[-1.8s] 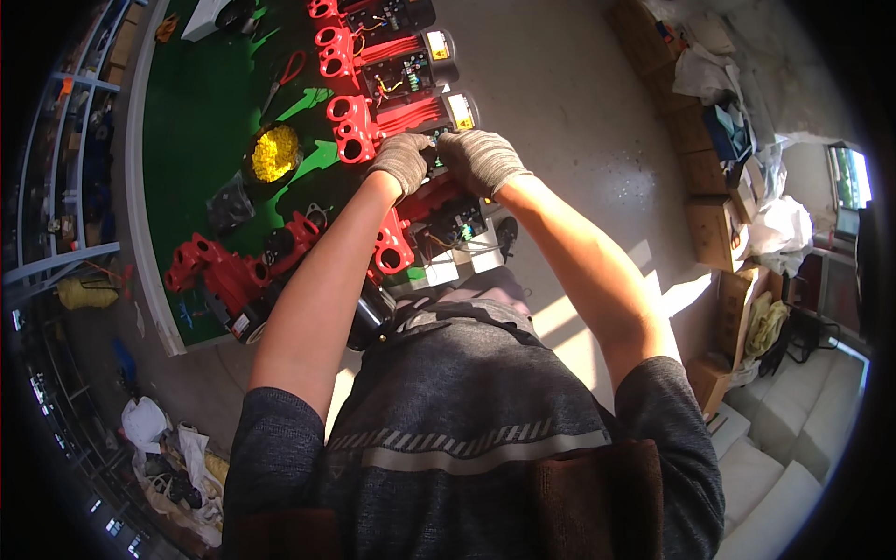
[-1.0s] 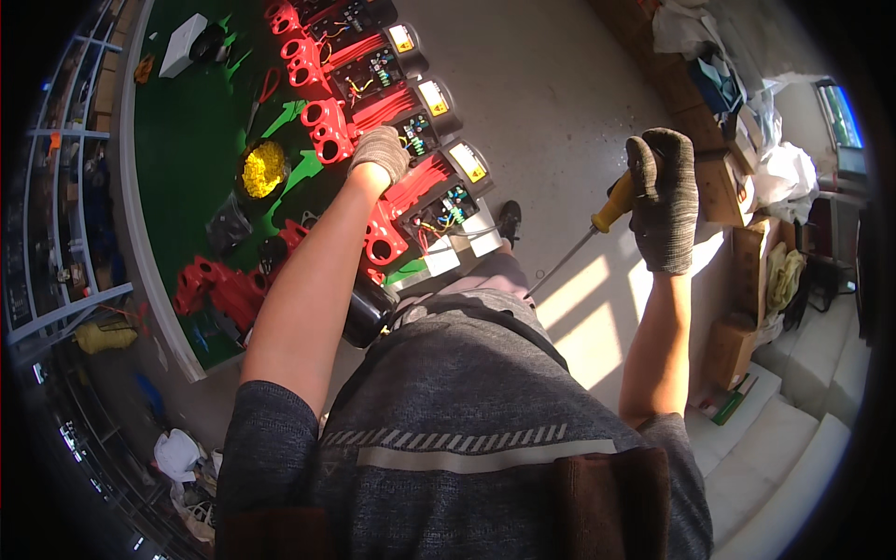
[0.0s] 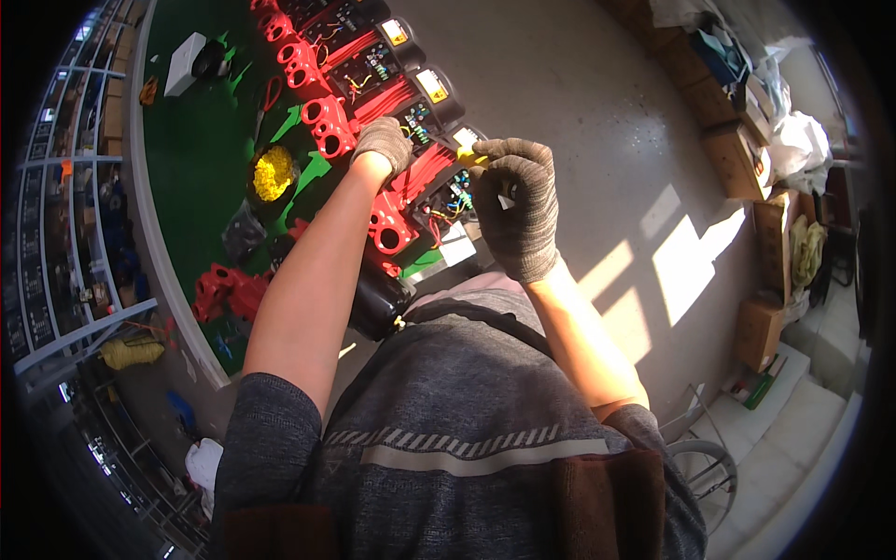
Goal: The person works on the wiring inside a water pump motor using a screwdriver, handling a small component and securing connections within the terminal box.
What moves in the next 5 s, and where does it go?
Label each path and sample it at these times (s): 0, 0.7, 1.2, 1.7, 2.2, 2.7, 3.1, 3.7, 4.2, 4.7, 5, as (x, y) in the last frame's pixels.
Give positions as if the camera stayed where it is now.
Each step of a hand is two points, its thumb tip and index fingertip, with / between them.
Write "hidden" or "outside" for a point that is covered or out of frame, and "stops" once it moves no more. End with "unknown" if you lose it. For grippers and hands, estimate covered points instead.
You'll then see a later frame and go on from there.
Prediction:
yellow-handled screwdriver: (469, 157) (451, 157) (453, 160) (448, 160) (448, 160) (447, 159) (447, 162) (445, 162) (453, 166) (442, 172) (451, 167)
right hand: (473, 174)/(488, 164) (457, 176)/(468, 159) (458, 191)/(463, 177) (456, 191)/(459, 179) (453, 195)/(455, 179) (452, 191)/(457, 179) (452, 192)/(456, 177) (453, 197)/(451, 185) (451, 199)/(462, 180) (446, 210)/(441, 191) (457, 205)/(454, 182)

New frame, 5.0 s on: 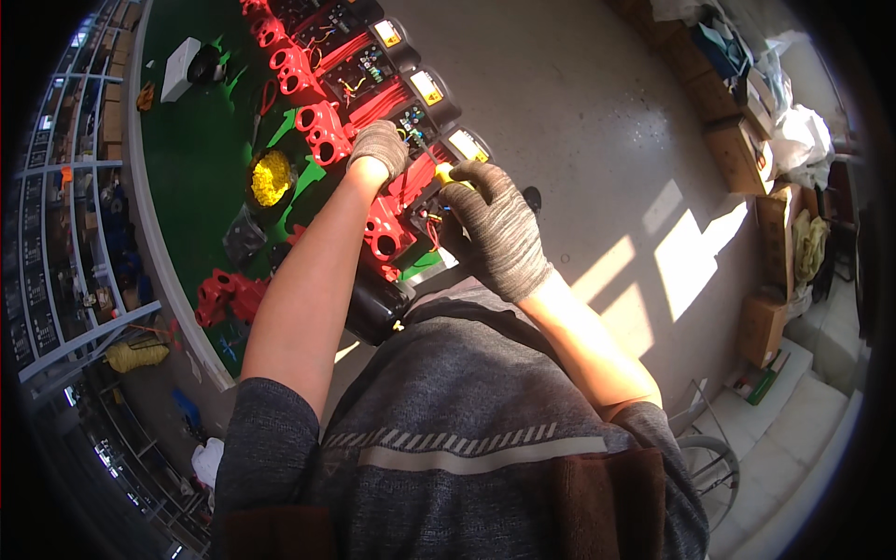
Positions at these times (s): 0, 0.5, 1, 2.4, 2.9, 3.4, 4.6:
right hand: (452, 211)/(448, 189) (450, 222)/(441, 199) (447, 216)/(449, 194) (455, 219)/(448, 187) (441, 232)/(455, 186) (456, 220)/(462, 189) (463, 204)/(469, 186)

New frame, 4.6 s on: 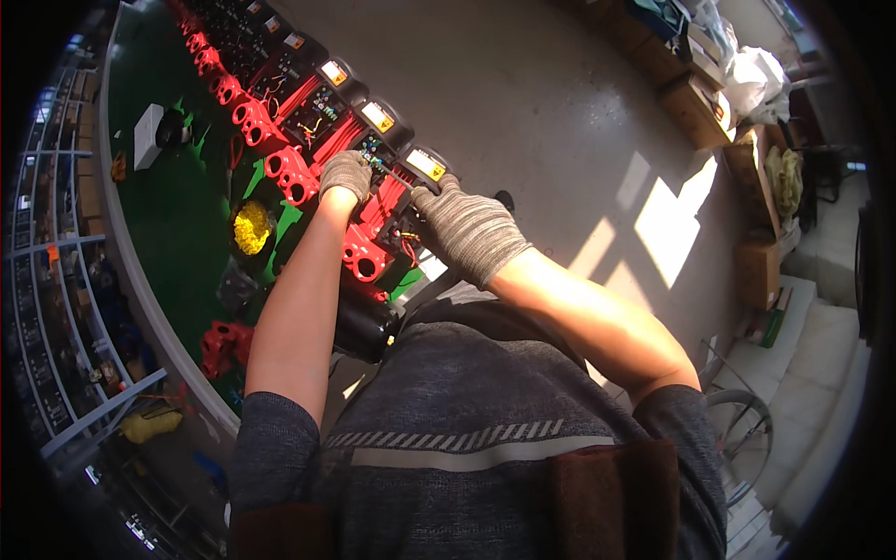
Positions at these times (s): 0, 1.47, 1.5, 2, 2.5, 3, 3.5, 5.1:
yellow-handled screwdriver: (413, 188) (452, 195) (455, 197) (453, 211) (452, 193) (449, 200) (440, 198) (407, 199)
left hand: (370, 163)/(361, 162) (369, 171)/(362, 168) (370, 167)/(363, 166) (363, 171)/(358, 170) (356, 167)/(351, 168) (348, 157)/(348, 160) (329, 165)/(345, 162) (339, 162)/(343, 161)
right hand: (429, 215)/(432, 197) (449, 194)/(460, 188) (455, 196)/(466, 191) (460, 230)/(461, 207) (475, 214)/(495, 185) (468, 221)/(493, 199) (463, 215)/(485, 195) (427, 195)/(438, 171)

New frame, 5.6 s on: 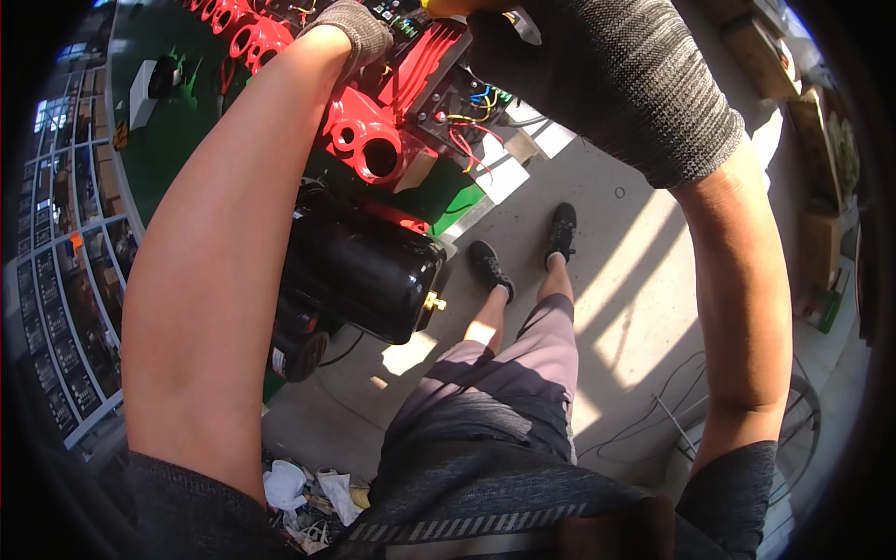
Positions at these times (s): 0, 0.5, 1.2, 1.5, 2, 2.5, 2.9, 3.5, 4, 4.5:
yellow-handled screwdriver: (440, 6) (428, 2) (444, 11) outside outside outside outside outside outside outside
left hand: (351, 44)/(355, 43) (343, 49)/(349, 53) (362, 57)/(369, 52) (361, 68)/(364, 55) (383, 43)/(377, 42) (382, 34)/(372, 30) (378, 33)/(370, 36) (378, 33)/(363, 36) (382, 34)/(367, 30) (380, 31)/(369, 27)
right hand: (487, 9)/outside outside (462, 54)/outside outside outside outside outside outside outside (509, 12)/outside

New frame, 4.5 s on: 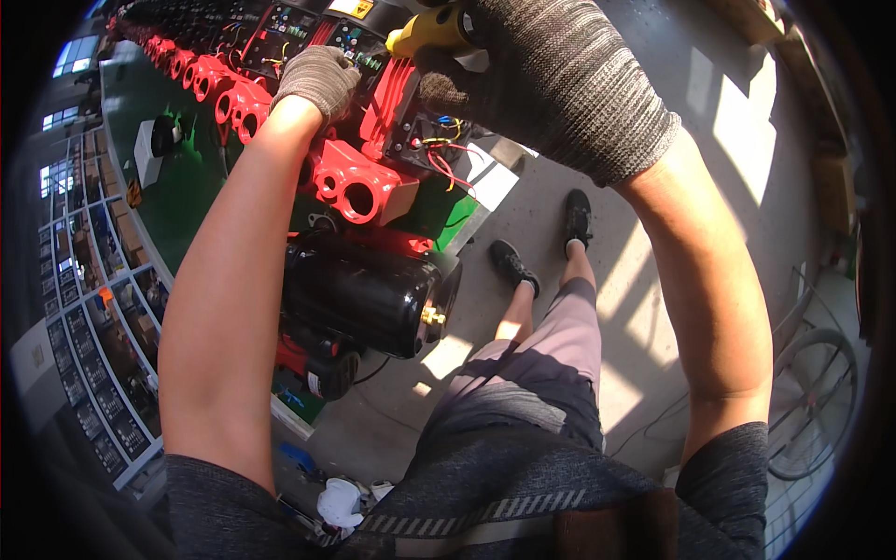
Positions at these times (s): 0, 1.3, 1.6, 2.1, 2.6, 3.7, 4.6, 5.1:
yellow-handled screwdriver: (400, 43) (387, 59) (387, 66) (384, 65) (409, 71) (496, 95) (459, 84) (446, 81)
right hand: (434, 46)/outside (419, 100)/(433, 56) (429, 122)/(438, 84) (425, 109)/(431, 72) (440, 105)/(437, 72) (515, 116)/(518, 85) (482, 134)/(483, 87) (467, 116)/(468, 77)

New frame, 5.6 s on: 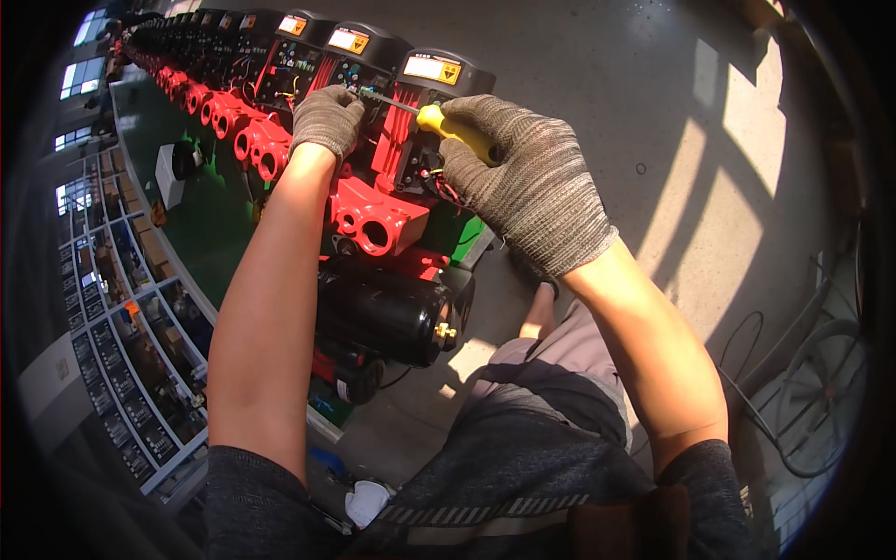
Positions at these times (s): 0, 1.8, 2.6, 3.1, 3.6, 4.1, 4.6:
yellow-handled screwdriver: (430, 118) (304, 132) (372, 100) (406, 76) (420, 81) (472, 78) (499, 78)
left hand: (360, 103)/(353, 102) (360, 109)/(355, 100) (361, 93)/(355, 95) (358, 99)/(351, 97) (354, 96)/(347, 96) (372, 101)/(374, 104) (381, 102)/(388, 99)
right hand: (451, 142)/(454, 106) (339, 136)/(344, 87) (418, 89)/(398, 59) (434, 62)/(417, 29) (457, 59)/(441, 20) outside (406, 74)/(393, 77)

